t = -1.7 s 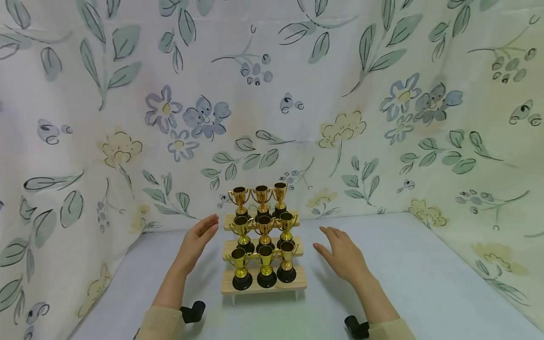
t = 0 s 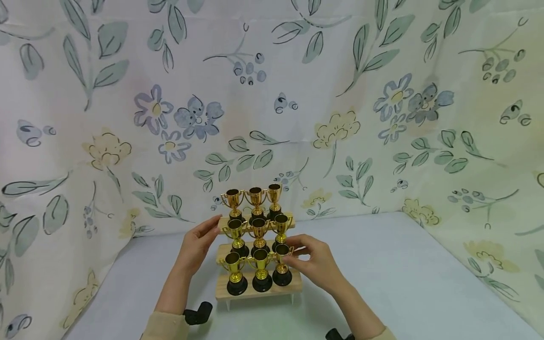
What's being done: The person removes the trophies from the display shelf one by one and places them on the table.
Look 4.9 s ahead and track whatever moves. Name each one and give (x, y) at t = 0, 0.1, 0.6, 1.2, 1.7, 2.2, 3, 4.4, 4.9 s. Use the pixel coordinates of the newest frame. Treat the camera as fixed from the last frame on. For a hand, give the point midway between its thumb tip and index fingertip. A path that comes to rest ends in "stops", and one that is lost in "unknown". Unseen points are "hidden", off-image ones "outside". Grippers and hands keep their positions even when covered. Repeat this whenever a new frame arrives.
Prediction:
small copper-gold trophy: (282, 264) (282, 264) (283, 265) (287, 264) (294, 264) (304, 261) (314, 253) (313, 236) (312, 237)
right hand: (281, 252) (280, 253) (279, 254) (286, 251) (293, 251) (305, 248) (314, 242) (313, 227) (313, 227)

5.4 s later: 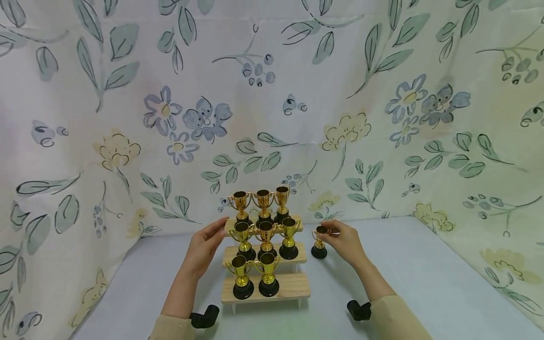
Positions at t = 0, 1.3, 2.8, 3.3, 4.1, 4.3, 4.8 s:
right hand: (320, 232) (318, 232) (324, 219) (294, 242) (267, 261) (265, 261) (263, 263)

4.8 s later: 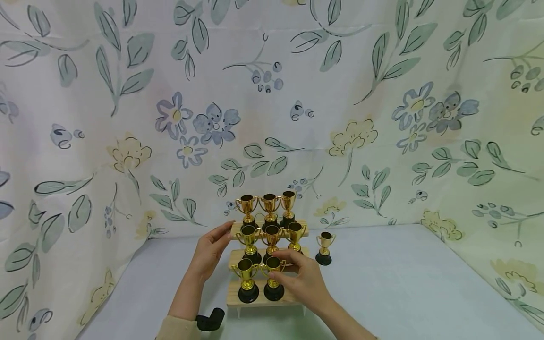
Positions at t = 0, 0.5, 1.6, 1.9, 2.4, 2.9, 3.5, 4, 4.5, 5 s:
small yellow-gold trophy: (274, 279) (274, 279) (278, 278) (283, 278) (292, 276) (297, 276) (304, 275) (315, 272) (330, 264) (340, 259)
right hand: (269, 266) (269, 267) (273, 266) (279, 265) (288, 264) (294, 263) (300, 263) (313, 260) (330, 252) (340, 247)

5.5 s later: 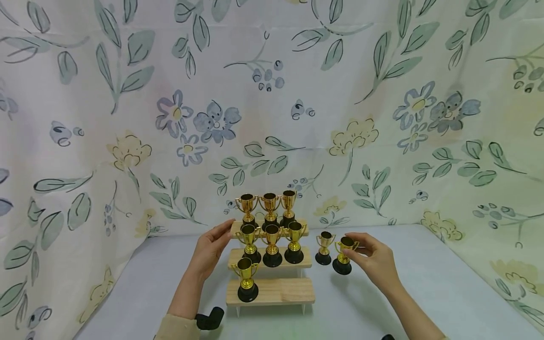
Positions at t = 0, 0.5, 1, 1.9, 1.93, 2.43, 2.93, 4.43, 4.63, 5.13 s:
right hand: (344, 244) (346, 245) (351, 240) (349, 238) (349, 237) (347, 237) (347, 237) (348, 235) (350, 229) (341, 227)

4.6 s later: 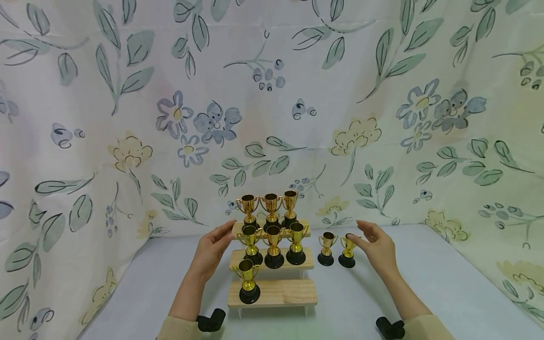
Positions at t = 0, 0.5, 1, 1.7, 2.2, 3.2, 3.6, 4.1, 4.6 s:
small yellow-gold trophy: (248, 282) (248, 282) (248, 282) (248, 282) (248, 282) (248, 281) (248, 281) (250, 281) (261, 281)
right hand: (353, 230) (344, 228) (327, 234) (279, 262) (258, 269) (242, 269) (243, 269) (245, 268) (256, 268)

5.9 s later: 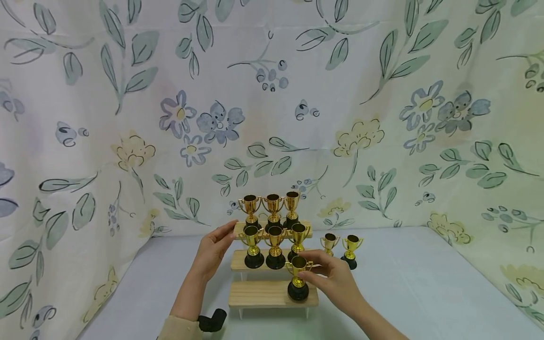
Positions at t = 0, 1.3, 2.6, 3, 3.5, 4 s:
small yellow-gold trophy: (298, 279) (339, 262) (371, 251) (374, 250) stops
right hand: (298, 266) (342, 250) (376, 240) stops

